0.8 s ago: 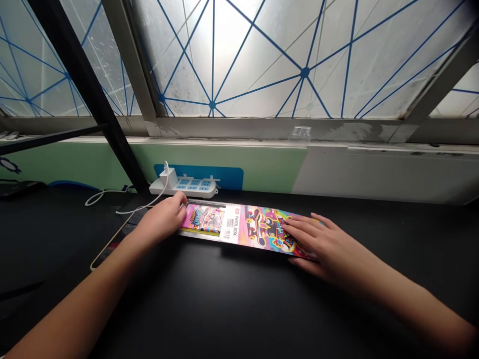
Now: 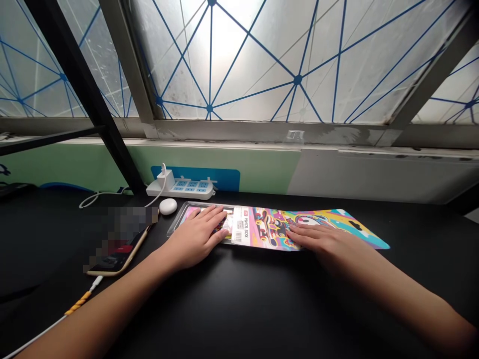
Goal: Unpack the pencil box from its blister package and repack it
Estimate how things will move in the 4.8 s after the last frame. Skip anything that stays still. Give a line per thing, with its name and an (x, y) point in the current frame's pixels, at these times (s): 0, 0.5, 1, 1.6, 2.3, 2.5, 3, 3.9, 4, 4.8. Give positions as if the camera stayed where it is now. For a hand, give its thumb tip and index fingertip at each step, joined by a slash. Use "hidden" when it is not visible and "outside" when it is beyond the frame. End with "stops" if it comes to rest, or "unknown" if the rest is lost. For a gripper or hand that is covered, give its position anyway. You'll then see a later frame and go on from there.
colorful printed backing card: (303, 228) (303, 233) (309, 234) (330, 239) (311, 250) (305, 280) (290, 272) (269, 267) stops
clear plastic blister tray: (228, 224) (231, 226) (232, 226) (236, 229) (236, 224) (248, 224) (262, 222) (262, 223) (263, 222) (258, 222)
green cartoon pencil box: (226, 223) (226, 223) (226, 223) (226, 223) (229, 223) (240, 225) (253, 224) (252, 223) (253, 222) (247, 221)
left hand: (228, 231)/(228, 213) (231, 232)/(234, 215) (231, 233)/(235, 216) (236, 236)/(236, 216) (221, 218)/(228, 207) (221, 220)/(228, 213) (231, 233)/(232, 218) (225, 233)/(231, 219) stops
right hand: (316, 243)/(283, 235) (281, 245)/(256, 233) (272, 255)/(256, 233) (290, 245)/(264, 237) (302, 283)/(270, 263) (273, 344)/(242, 323) (237, 343)/(224, 285) (204, 332)/(201, 263) (206, 327)/(201, 264) (271, 220)/(274, 214)

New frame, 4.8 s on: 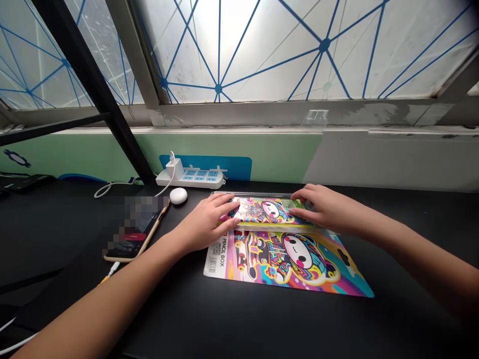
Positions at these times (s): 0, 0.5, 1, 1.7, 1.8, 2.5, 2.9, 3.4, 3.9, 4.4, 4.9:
green cartoon pencil box: (266, 211) (266, 212) (266, 212) (267, 210) (271, 215) (278, 268) (283, 272) (298, 288) (297, 267) (298, 270) (290, 261)
left hand: (237, 220)/(241, 204) (239, 218)/(240, 201) (235, 222)/(231, 185) (230, 216)/(238, 198) (232, 218)/(240, 205) (224, 294)/(234, 244) (219, 286)/(221, 230) (224, 297)/(221, 221) (232, 263)/(228, 249) (240, 270)/(238, 257) (237, 284)/(234, 229)
right hand: (289, 211)/(291, 204) (295, 223)/(291, 202) (299, 228)/(301, 204) (301, 218)/(303, 205) (309, 227)/(311, 217) (336, 300)/(329, 274) (339, 305)/(337, 277) (370, 243)/(361, 261) (389, 278)/(356, 264) (359, 250)/(349, 253) (330, 238)/(328, 249)

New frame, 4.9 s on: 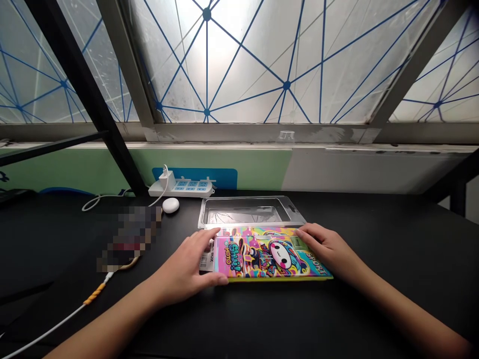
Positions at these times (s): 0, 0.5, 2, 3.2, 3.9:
green cartoon pencil box: (268, 254) (259, 251) (263, 253) (247, 210) (244, 210)
left hand: (225, 277)/(221, 231) (218, 280)/(213, 220) (201, 236)/(214, 228) (222, 216)/(215, 197) (214, 221)/(229, 207)
right hand: (298, 233)/(298, 244) (250, 238)/(249, 240) (315, 271)/(300, 230) (280, 216)/(275, 201) (265, 278)/(246, 251)

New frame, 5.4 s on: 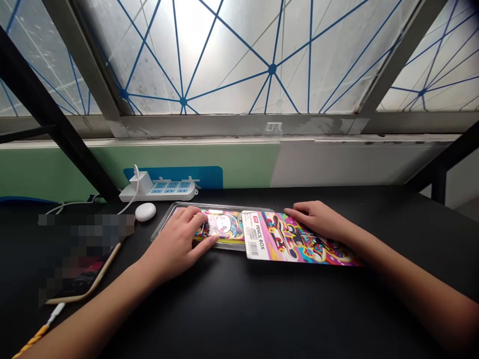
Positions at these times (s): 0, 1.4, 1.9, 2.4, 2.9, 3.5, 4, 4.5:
colorful printed backing card: (307, 239) (332, 247) (338, 246) (327, 260) (332, 258) (296, 256) (255, 259) (263, 258)
clear plastic blister tray: (221, 229) (220, 247) (220, 247) (234, 254) (258, 257) (257, 258) hidden hidden
green cartoon pencil box: (217, 226) (218, 246) (218, 246) (233, 254) (249, 256) (246, 256) hidden hidden
left hand: (214, 234)/(209, 224) (216, 244)/(215, 238) (216, 246)/(216, 236) (225, 252)/(229, 247) (172, 203)/(186, 198) (159, 213)/(189, 205) (177, 215)/(187, 205) (200, 224)/(196, 205)
right hand: (284, 211)/(302, 222) (276, 230)/(294, 233) (282, 227)/(301, 229) (268, 232)/(287, 236) (289, 240)/(305, 237) (239, 242)/(245, 226) (223, 251)/(228, 224) (272, 226)/(275, 228)

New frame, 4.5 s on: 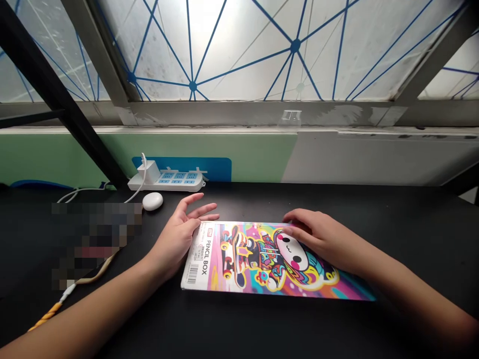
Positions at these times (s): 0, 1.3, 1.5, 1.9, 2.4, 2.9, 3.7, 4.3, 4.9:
colorful printed backing card: (273, 258) (256, 266) (255, 261) (251, 257) (249, 257) (255, 251) (257, 227) (263, 215) (243, 218)
clear plastic blister tray: hidden (251, 246) (253, 247) (249, 244) (245, 251) (250, 251) (259, 251) (266, 233) hidden
green cartoon pencil box: hidden (249, 243) (250, 245) (248, 242) (245, 249) (250, 250) (258, 251) (266, 234) hidden
left hand: (207, 218)/(203, 198) (222, 249)/(227, 246) (229, 271)/(239, 230) (224, 267)/(232, 223) (220, 260)/(233, 226) (220, 253)/(241, 228) (216, 246)/(241, 221) (217, 235)/(224, 206) (207, 238)/(219, 226)
right hand: (284, 225)/(286, 227) (299, 261)/(289, 268) (285, 267)/(278, 278) (277, 274)/(278, 280) (266, 260)/(270, 232) (286, 268)/(271, 220) (286, 226)/(287, 208) (292, 239)/(296, 213) (275, 238)/(264, 228)

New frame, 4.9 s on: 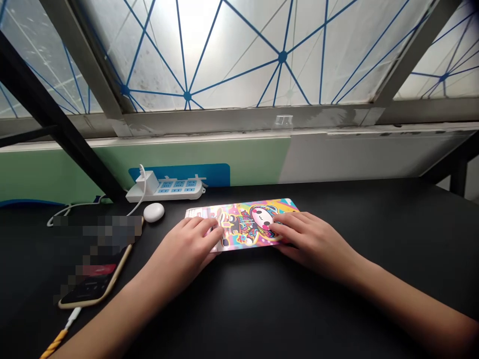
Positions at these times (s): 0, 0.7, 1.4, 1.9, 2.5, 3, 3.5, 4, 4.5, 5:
colorful printed backing card: (247, 223) (256, 224) (273, 227) (266, 223) (282, 220) (279, 218) (305, 218) (312, 223) (322, 222) (362, 228)
clear plastic blister tray: hidden hidden hidden hidden (229, 223) (231, 222) (242, 221) (230, 222) (229, 221) (213, 213)
green cartoon pencil box: hidden hidden hidden hidden (225, 223) (227, 221) (238, 220) (227, 220) (227, 220) (208, 212)
left hand: (213, 247)/(224, 234) (200, 221)/(199, 198) (215, 226)/(207, 230) (212, 220)/(202, 235) (191, 217)/(179, 229) (221, 228)/(221, 209) (231, 233)/(223, 210) (225, 235)/(223, 211) (225, 234)/(226, 215) (211, 223)/(211, 212)
right hand: (279, 241)/(267, 232) (282, 249)/(268, 217) (243, 254)/(230, 233) (215, 266)/(210, 227) (266, 243)/(254, 220) (256, 246)/(243, 222) (280, 248)/(271, 222) (266, 248)/(252, 220) (285, 236)/(264, 222) (303, 227)/(282, 219)

